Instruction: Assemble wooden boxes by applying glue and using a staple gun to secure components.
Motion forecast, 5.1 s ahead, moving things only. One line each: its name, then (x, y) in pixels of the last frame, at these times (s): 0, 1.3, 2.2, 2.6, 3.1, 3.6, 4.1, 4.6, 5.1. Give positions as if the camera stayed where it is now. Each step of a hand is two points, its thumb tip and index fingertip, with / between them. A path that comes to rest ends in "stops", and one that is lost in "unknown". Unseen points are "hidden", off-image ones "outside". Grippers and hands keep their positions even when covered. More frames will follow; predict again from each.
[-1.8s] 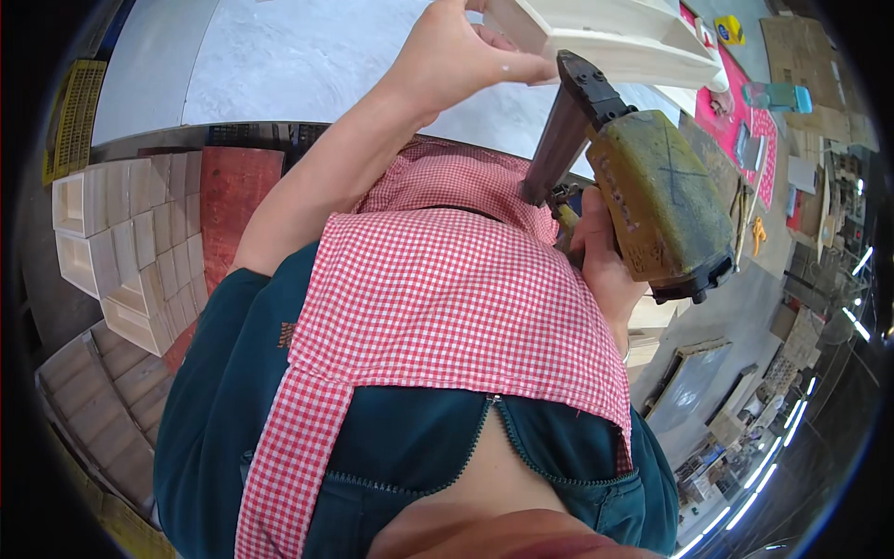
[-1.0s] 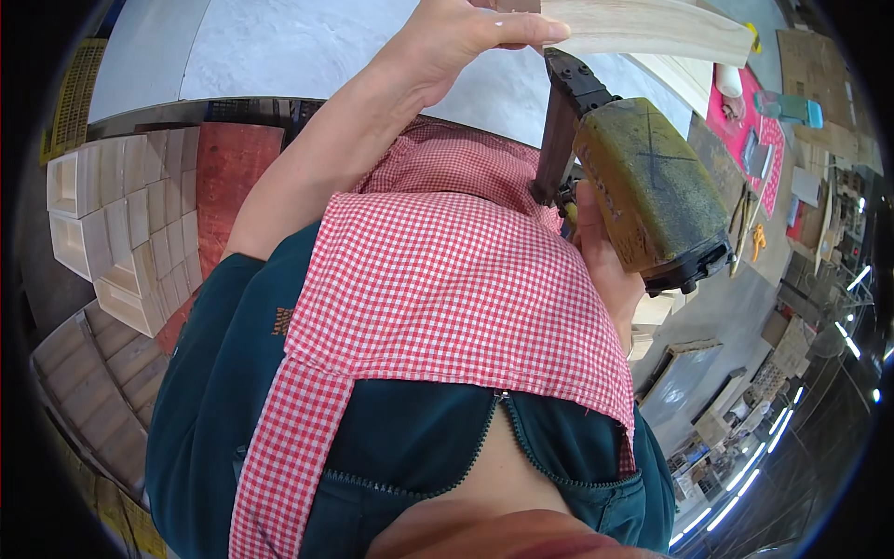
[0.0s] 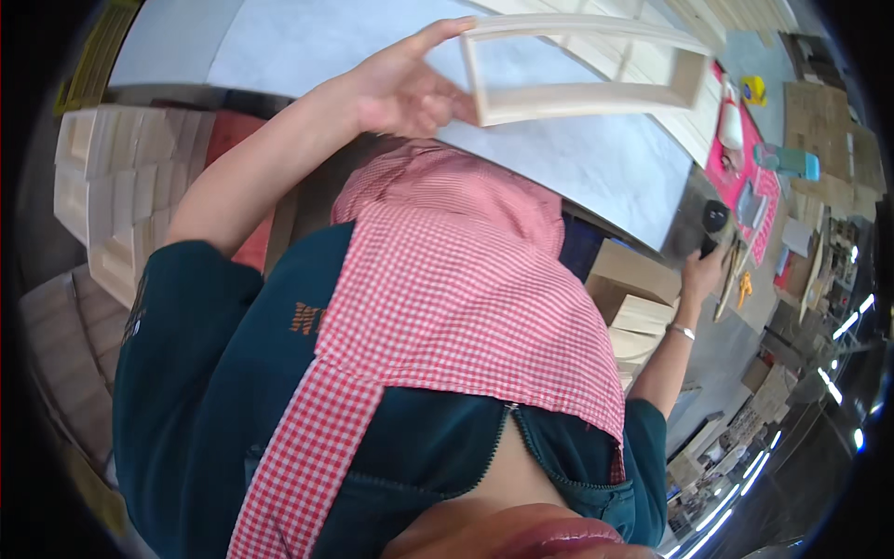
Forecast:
rectangular wooden box frame: (587, 67) (484, 100) (522, 80) (519, 58) (515, 46) (504, 69) (514, 67) (520, 71) (527, 78)
white glue bottle with red nozzle: (731, 123) (754, 125) (708, 107) (517, 99) (484, 72) (510, 22) (560, 37) (641, 95) (684, 146)
left hand: (462, 26)/(476, 108) (365, 61)/(347, 98) (516, 124)/(538, 114) (518, 148)/(533, 128) (515, 156)/(524, 134) (518, 159)/(519, 140) (517, 159)/(516, 141) (515, 160)/(510, 144) (508, 159)/(508, 142)
right hand: (698, 247)/(716, 239) (706, 119)/(721, 126) (713, 125)/(721, 124) (542, 108)/(583, 74) (516, 97)/(560, 55) (523, 52)/(570, 23) (560, 58)/(607, 42) (624, 102)/(659, 97) (667, 147)/(694, 148)

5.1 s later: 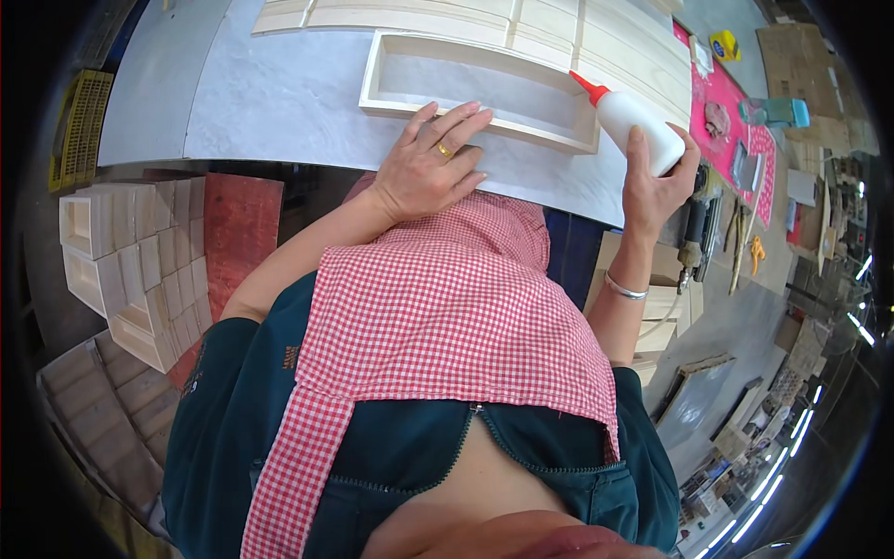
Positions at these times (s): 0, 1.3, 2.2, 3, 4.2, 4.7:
white glue bottle with red nozzle: (636, 129) (607, 179) (521, 148) (643, 211) (705, 91) (707, 100)
left hand: (477, 174)/(474, 158) (478, 173)/(476, 161) (481, 185)/(476, 161) (475, 184)/(471, 163) (449, 192)/(446, 166) (440, 170)/(433, 165)
right hand: (634, 130)/(666, 126) (610, 180)/(638, 166) (520, 149)/(564, 127) (646, 209)/(671, 206) (700, 94)/(711, 106) (710, 311)/(706, 315)

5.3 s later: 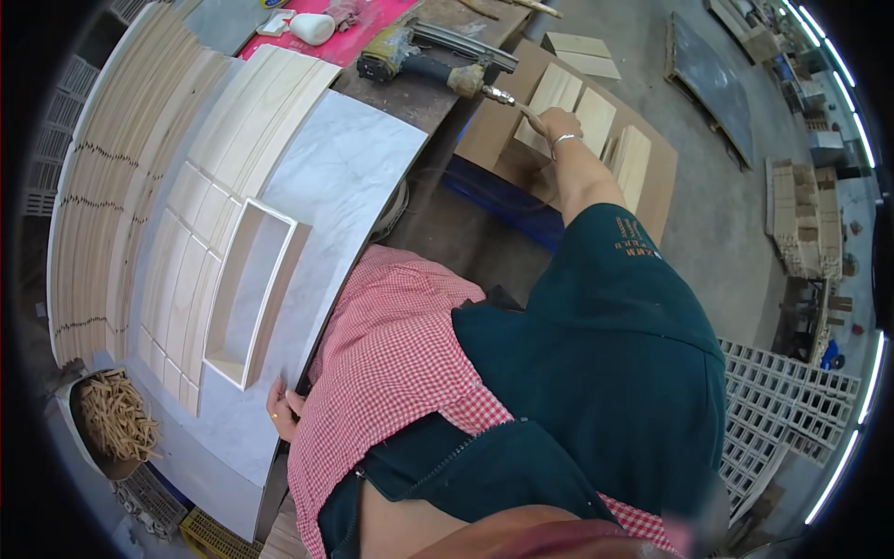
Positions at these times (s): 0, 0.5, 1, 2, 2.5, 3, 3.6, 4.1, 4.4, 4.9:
rectangular wooden box frame: (256, 293) (256, 293) (256, 293) (276, 300) (276, 305) (279, 317) (288, 301) (283, 297) (287, 301) hidden
thin wooden base panel: hidden hidden outside (240, 300) (244, 303) (242, 307) (253, 287) (251, 283) (255, 285) (260, 283)
left hand: (290, 391)/(297, 396) (302, 385)/(307, 392) (289, 391)/(280, 389) (257, 374)/(243, 374) (250, 376)/(245, 377) (254, 383)/(247, 382) (255, 385)/(248, 384) (254, 385)/(249, 384) (258, 390)/(255, 390) (276, 377)/(261, 383)
right hand: (525, 111)/(551, 124) (533, 113)/(558, 123) (534, 15)/(558, 16) (276, 247)/(204, 249) (272, 243)/(217, 251) (287, 254)/(221, 251) (320, 206)/(318, 203) (316, 206)/(317, 204) (317, 208)/(315, 208) (309, 198)/(302, 194)

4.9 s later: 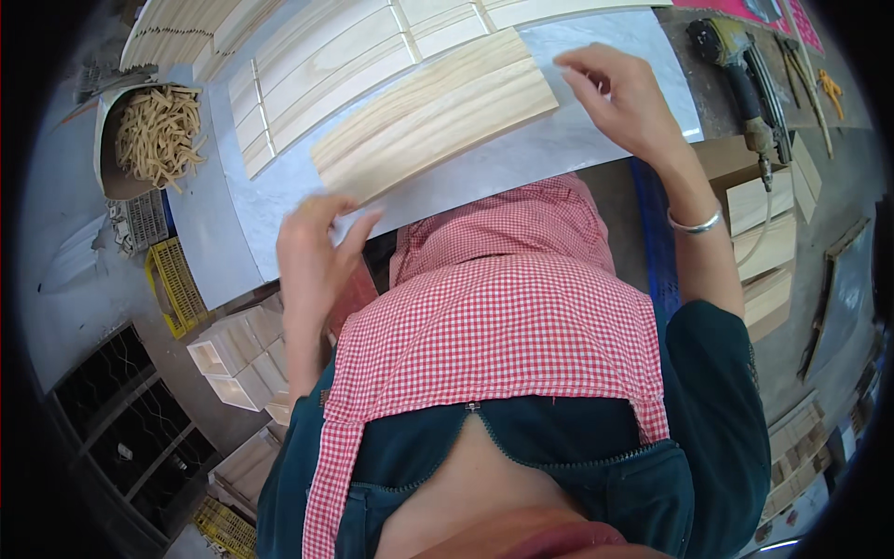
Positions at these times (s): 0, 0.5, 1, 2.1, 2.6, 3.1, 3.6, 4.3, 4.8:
left hand: (378, 220)/(355, 214) (502, 139)/(469, 111) (505, 134)/(473, 107) (322, 169)/(318, 172) (326, 176)/(318, 177) (490, 131)/(462, 89) (506, 131)/(471, 98) stops
right hand: (564, 84)/(559, 74) (514, 49)/(518, 41) (514, 49)/(519, 44) (511, 44)/(524, 49) (518, 45)/(527, 48) (568, 108)/(568, 102) (562, 112)/(562, 109) (518, 60)/(517, 50) (667, 55)/(690, 33)

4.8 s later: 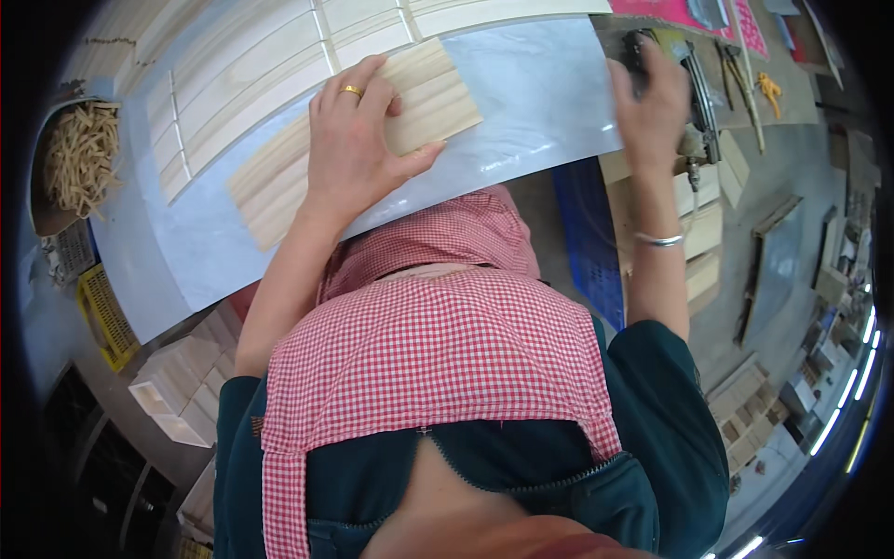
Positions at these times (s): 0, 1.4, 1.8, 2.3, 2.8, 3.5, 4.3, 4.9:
yellow pneumatic staple gun: (689, 101) (565, 160) (554, 126) (542, 106) (517, 38) (510, 14) (566, 158) (560, 159)
thin wooden base panel: (356, 140) (360, 144) (361, 145) (362, 148) (364, 146) (359, 148) (420, 109) (430, 110)
left hand: (431, 144)/(392, 115) (458, 141)/(422, 96) (454, 139)/(416, 93) (455, 135)/(419, 91) (455, 137)/(419, 92) (423, 143)/(383, 103) (382, 176)/(350, 136) (371, 185)/(356, 142)
right hand: (606, 68)/(634, 47) (571, 184)/(587, 170) (558, 148)/(577, 143) (552, 127)/(572, 126) (524, 60)/(555, 65) (525, 39)/(564, 51) (572, 182)/(593, 175) (566, 187)/(587, 170)

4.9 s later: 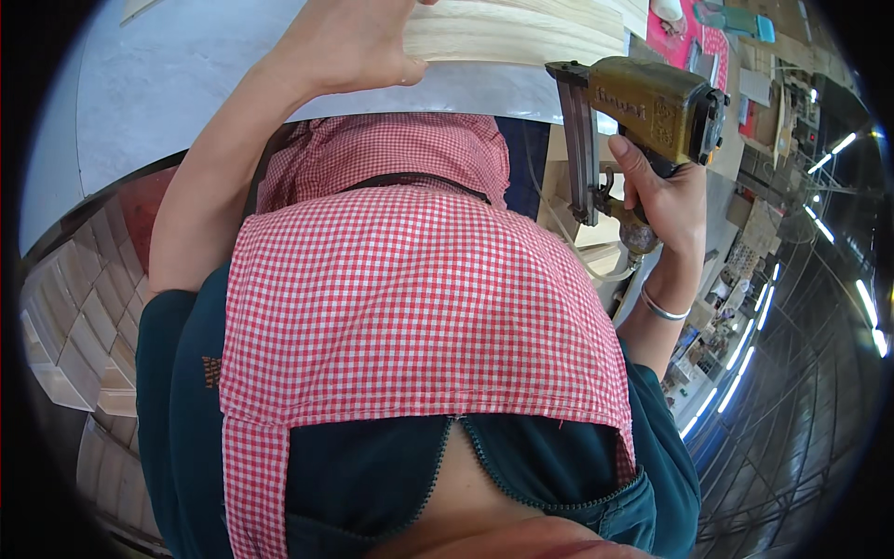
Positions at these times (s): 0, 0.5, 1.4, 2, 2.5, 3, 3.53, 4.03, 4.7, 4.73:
yellow pneumatic staple gun: (636, 123) (645, 120) (632, 111) (633, 106) (580, 64) (584, 56) (656, 158) (627, 155) (606, 120) (607, 121)
rectangular wooden box frame: hidden hidden (452, 17) (470, 5) (407, 27) (396, 25) (396, 25) hidden hidden hidden
thin wooden base panel: (503, 31) (519, 30) (555, 17) (569, 7) outside (435, 24) stops
left hand: (406, 69)/(412, 21) (421, 70)/(425, 23) (440, 68)/(430, 7) (478, 61)/outside (445, 74)/(439, 1) (425, 77)/(404, 7) (582, 233)/(607, 201) (490, 208)/(485, 170) (484, 173)/(501, 156) (485, 176)/(502, 159)
right hand: (611, 143)/(622, 138) (622, 138)/(629, 133) (600, 151)/(612, 127) (598, 141)/(612, 143) (539, 106)/(562, 80) (557, 98)/(575, 74) (644, 159)/(633, 164) (656, 145)/(639, 149) (664, 85)/(658, 98) (670, 74)/(665, 83)

